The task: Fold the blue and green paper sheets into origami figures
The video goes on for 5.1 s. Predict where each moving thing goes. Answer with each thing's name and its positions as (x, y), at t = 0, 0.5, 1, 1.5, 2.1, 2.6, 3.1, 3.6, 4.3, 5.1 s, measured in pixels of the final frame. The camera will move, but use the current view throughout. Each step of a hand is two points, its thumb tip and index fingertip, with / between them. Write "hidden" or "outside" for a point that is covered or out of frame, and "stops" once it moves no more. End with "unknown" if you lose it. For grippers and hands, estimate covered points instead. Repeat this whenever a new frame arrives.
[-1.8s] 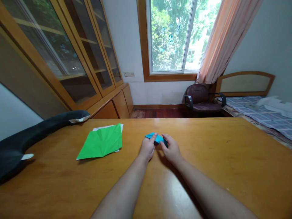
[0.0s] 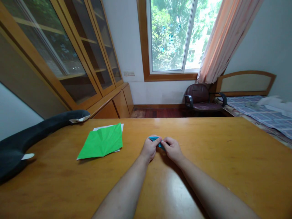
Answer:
blue origami paper boat: (156, 141) (156, 141) (156, 141) (156, 139) (156, 139) (160, 146) stops
left hand: (162, 139)/(159, 140) (158, 136)/(155, 138) (155, 133)/(152, 137) (152, 130)/(151, 130) (152, 131)/(151, 133) (160, 137)/(158, 131) (164, 143)/(162, 138) (163, 147)/(165, 141) (163, 144)/(163, 140) (164, 144)/(164, 143)
right hand: (161, 142)/(162, 146) (160, 142)/(160, 148) (160, 142)/(162, 149) (163, 138)/(163, 138) (162, 141)/(164, 141) (162, 141)/(162, 141) (164, 140)/(165, 140) stops

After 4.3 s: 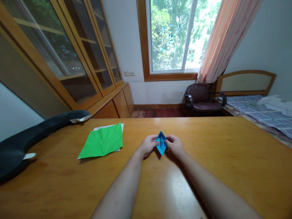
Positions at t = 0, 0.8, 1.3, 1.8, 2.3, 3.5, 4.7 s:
blue origami paper boat: (161, 143) (162, 144) (162, 146) (161, 143) (162, 141) (169, 127) (208, 124)
left hand: (163, 143)/(163, 139) (164, 143)/(164, 142) (166, 144)/(166, 145) (164, 142)/(164, 142) (162, 141)/(162, 139) (159, 134)/(157, 133) (161, 137)/(159, 135)
right hand: (164, 141)/(163, 140) (164, 143)/(165, 141) (162, 145)/(165, 142) (164, 142)/(165, 140) (165, 140)/(166, 139) (173, 134)/(171, 134) (211, 129)/(210, 126)

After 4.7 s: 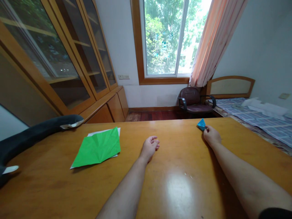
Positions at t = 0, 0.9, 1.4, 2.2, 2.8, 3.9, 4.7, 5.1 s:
green paper sheet: (98, 147) (98, 147) (98, 147) (98, 148) (98, 140) (162, 141) stops
left hand: (159, 140)/(157, 138) (159, 141)/(157, 138) (159, 143)/(159, 139) (120, 152)/(110, 142) (104, 141)/(105, 134) (159, 164)/(167, 152) (152, 157)/(155, 145) (150, 155)/(151, 138)
right hand: (205, 130)/(204, 127) (203, 130)/(204, 125) (178, 136)/(177, 132) (174, 140)/(172, 140) (174, 140)/(172, 140) (168, 146)/(163, 144) (168, 149)/(163, 147) (168, 150)/(163, 148)

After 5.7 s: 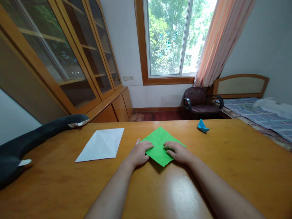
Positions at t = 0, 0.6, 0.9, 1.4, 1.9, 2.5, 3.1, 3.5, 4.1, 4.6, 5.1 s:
green paper sheet: (162, 144) (160, 141) (160, 140) (159, 139) (158, 139) (158, 138) (156, 136) (157, 140) (157, 140) (157, 142) (154, 138)
left hand: (147, 156)/(155, 147) (147, 151)/(153, 149) (148, 146)/(150, 148) (147, 143)/(148, 142) (145, 141)/(147, 139) (142, 142)/(145, 135) (139, 144)/(141, 134) (140, 142)/(141, 135) (147, 145)/(150, 143) (157, 147)/(158, 144) (154, 145)/(154, 140)
right hand: (168, 152)/(163, 149) (173, 141)/(168, 142) (174, 142)/(170, 139) (172, 147)/(170, 140) (173, 143)/(171, 142) (175, 141)/(173, 136) (177, 141)/(176, 137) (176, 140)/(175, 137) (175, 141)/(173, 139) (166, 144)/(163, 139) (157, 156)/(154, 146)

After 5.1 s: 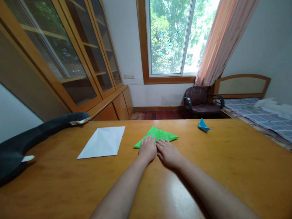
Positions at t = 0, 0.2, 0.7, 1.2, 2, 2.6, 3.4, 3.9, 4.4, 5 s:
left hand: (155, 144)/(155, 139) (156, 144)/(155, 138) (155, 144)/(155, 138) (156, 144)/(155, 138) (165, 151)/(160, 141) (157, 151)/(144, 140) (162, 151)/(161, 141) (159, 150)/(152, 141) (152, 147)/(142, 145) (143, 143)/(140, 146)
right hand: (158, 154)/(155, 144) (158, 155)/(158, 143) (171, 145)/(178, 137) (165, 147)/(160, 140) (166, 147)/(162, 141) (167, 148)/(162, 142) (167, 148)/(162, 141) (171, 146)/(168, 144) (179, 146)/(178, 145) (181, 145)/(180, 145)

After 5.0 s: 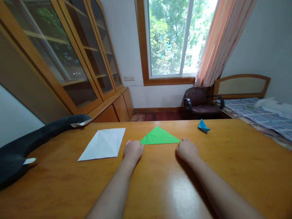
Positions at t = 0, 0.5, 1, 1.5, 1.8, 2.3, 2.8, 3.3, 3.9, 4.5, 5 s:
green paper sheet: (158, 137) (157, 138) (157, 138) (143, 128) (153, 133) (161, 136) (160, 143) (160, 144) (159, 140) stops
left hand: (143, 145)/(140, 148) (146, 143)/(142, 141) (142, 141)/(142, 141) (140, 138)/(140, 139) (156, 147)/(155, 150) (165, 157)/(164, 158) (152, 164)/(153, 144) (147, 151)/(153, 148) (145, 148)/(150, 147) (148, 145)/(150, 139) (146, 148)/(148, 144)
right hand: (181, 146)/(181, 146) (180, 143)/(180, 143) (179, 142)/(178, 134) (177, 142)/(175, 132) (172, 145)/(166, 135) (167, 155)/(162, 144) (174, 155)/(164, 146) (175, 156)/(164, 147) (175, 152)/(168, 144) (174, 146)/(173, 149) (178, 147)/(175, 148)

